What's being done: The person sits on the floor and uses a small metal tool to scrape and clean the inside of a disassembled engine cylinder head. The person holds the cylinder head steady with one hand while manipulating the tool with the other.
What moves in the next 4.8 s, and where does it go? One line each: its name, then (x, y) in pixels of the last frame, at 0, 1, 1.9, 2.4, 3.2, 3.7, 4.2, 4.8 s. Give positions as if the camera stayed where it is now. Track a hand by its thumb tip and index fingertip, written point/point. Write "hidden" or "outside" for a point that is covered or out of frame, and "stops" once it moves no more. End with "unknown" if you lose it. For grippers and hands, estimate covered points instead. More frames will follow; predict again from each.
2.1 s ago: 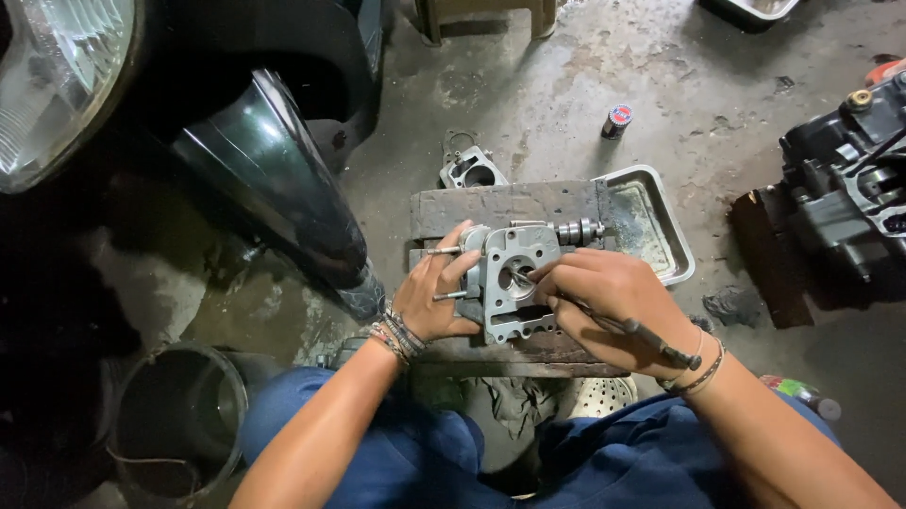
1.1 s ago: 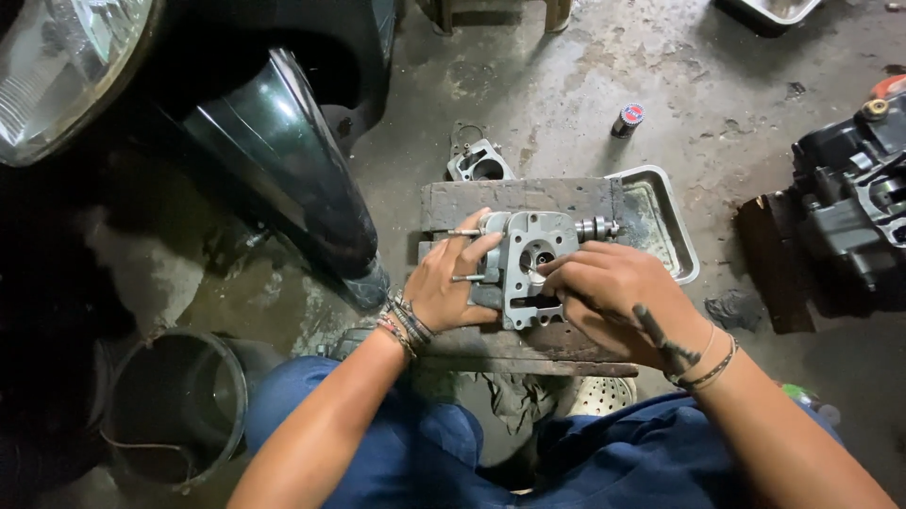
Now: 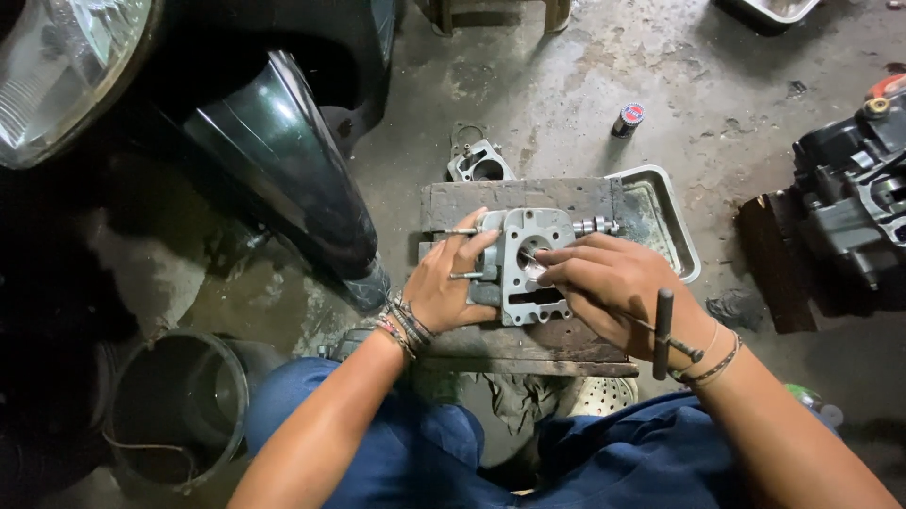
silver engine cylinder head: (525, 264) (524, 263) (526, 263) (524, 263) (523, 263) (526, 263) (525, 263) (526, 286)
T-handle metal scraping tool: (620, 312) (616, 311) (621, 294) (623, 293) (614, 304) (612, 303) (611, 302) (613, 326)
left hand: (503, 323)/(495, 232) (500, 320)/(493, 230) (504, 320)/(495, 230) (504, 319)/(492, 231) (502, 322)/(491, 230) (502, 322)/(493, 230) (503, 319)/(492, 230) (495, 342)/(501, 256)
right hand: (562, 286)/(547, 286) (559, 285)/(543, 285) (561, 272)/(552, 280) (561, 277)/(551, 281) (564, 284)/(564, 291) (563, 284)/(562, 295) (559, 282)/(557, 289) (565, 304)/(557, 313)

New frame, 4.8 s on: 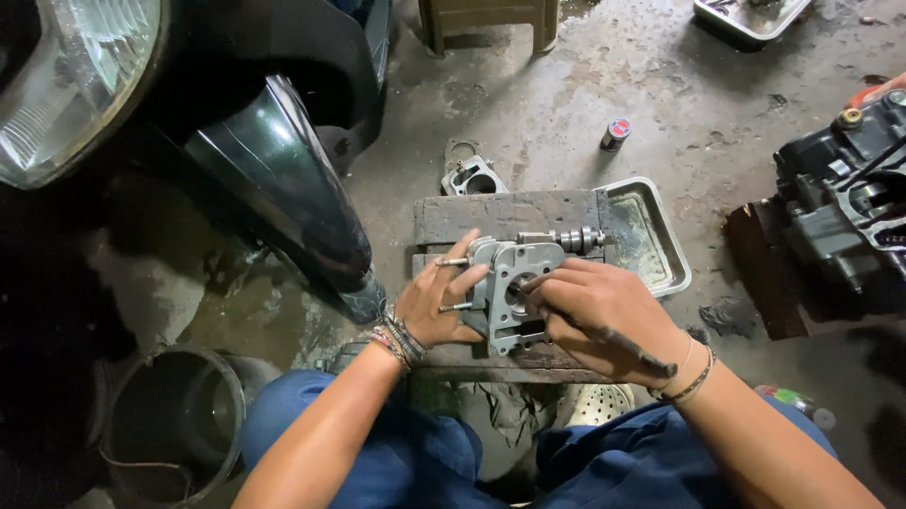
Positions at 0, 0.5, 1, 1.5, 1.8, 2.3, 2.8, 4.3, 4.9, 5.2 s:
silver engine cylinder head: (514, 294) (515, 298) (515, 296) (514, 302) (514, 298) (524, 278) (501, 288) (514, 296) (521, 301) (532, 298)
T-handle metal scraping tool: (597, 331) (610, 337) (620, 338) (596, 341) (617, 332) (607, 280) (550, 278) (574, 286) (604, 358) (601, 341)
left hand: (486, 350)/(490, 266) (488, 351)/(491, 269) (483, 351)/(487, 270) (485, 355)/(493, 277) (485, 352)/(487, 269) (503, 335)/(486, 257) (482, 348)/(424, 245) (478, 282)/(483, 246) (476, 279)/(492, 257) (496, 326)/(496, 250)
right hand: (551, 310)/(544, 319) (543, 310)/(536, 321) (558, 314)/(551, 328) (539, 325)/(537, 335) (552, 312)/(536, 321) (566, 252)/(560, 230) (534, 277)/(530, 256) (557, 270)/(554, 258) (553, 325)/(536, 326) (541, 311)/(525, 316)

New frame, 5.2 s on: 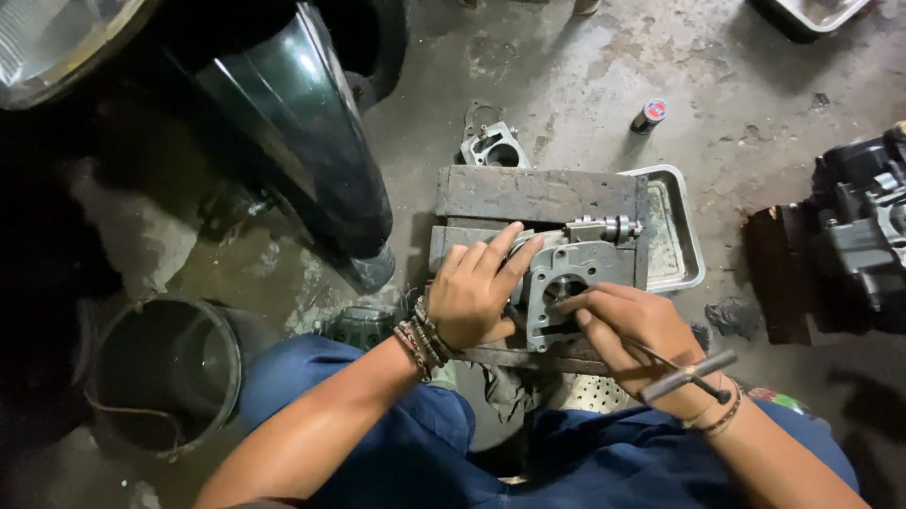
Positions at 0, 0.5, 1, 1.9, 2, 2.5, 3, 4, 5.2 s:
T-handle metal scraping tool: (644, 351) (650, 352) (640, 362) (645, 348) (639, 350) (637, 349) (633, 345) (637, 348) (664, 336)
right hand: (582, 312)/(559, 313) (581, 305)/(566, 311) (582, 315)/(571, 318) (586, 307)/(577, 314) (576, 304)/(567, 311) (574, 302)/(564, 310) (571, 298)/(562, 306) (573, 302)/(571, 303) (594, 291)/(586, 304)

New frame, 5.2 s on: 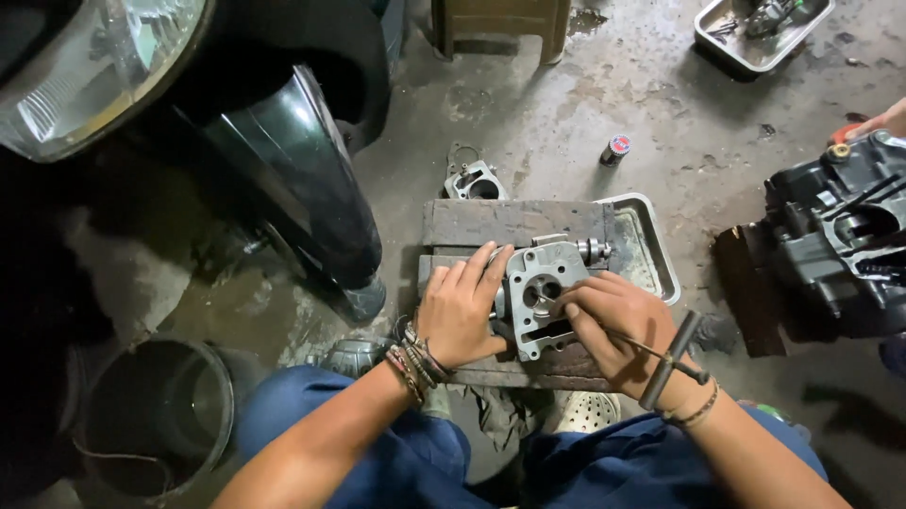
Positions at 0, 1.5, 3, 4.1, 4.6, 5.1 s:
T-handle metal scraping tool: (631, 341) (619, 351) (599, 340) (603, 339) (594, 353) (628, 358)
right hand: (567, 303)/(562, 316) (559, 316)/(560, 326) (547, 313)/(553, 331) (550, 314)/(545, 325) (545, 317)/(545, 324) (563, 322)/(556, 323)

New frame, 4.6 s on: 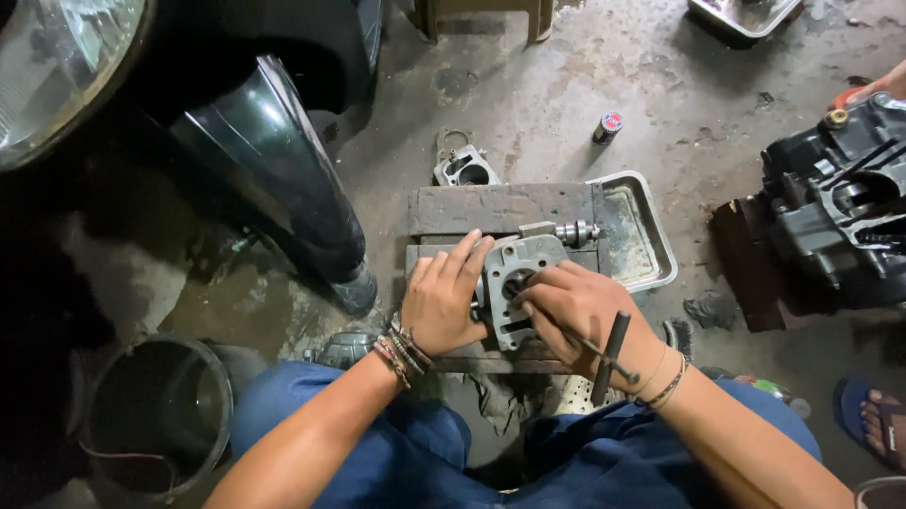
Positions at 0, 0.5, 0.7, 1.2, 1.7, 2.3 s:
silver engine cylinder head: (520, 288) (530, 284) (531, 285) (535, 289) (532, 280) (559, 285)
T-handle metal scraping tool: (578, 338) (611, 343) (615, 332) (619, 336) (620, 318) (624, 245)
left hand: (478, 309)/(491, 237) (485, 317)/(497, 235) (482, 321)/(498, 236) (481, 325)/(503, 237) (489, 321)/(500, 225) (527, 329)/(523, 232)
right hand: (526, 304)/(527, 310) (544, 308)/(538, 309) (547, 304)/(543, 301) (548, 312)/(540, 311) (554, 300)/(543, 292) (638, 255)/(632, 240)

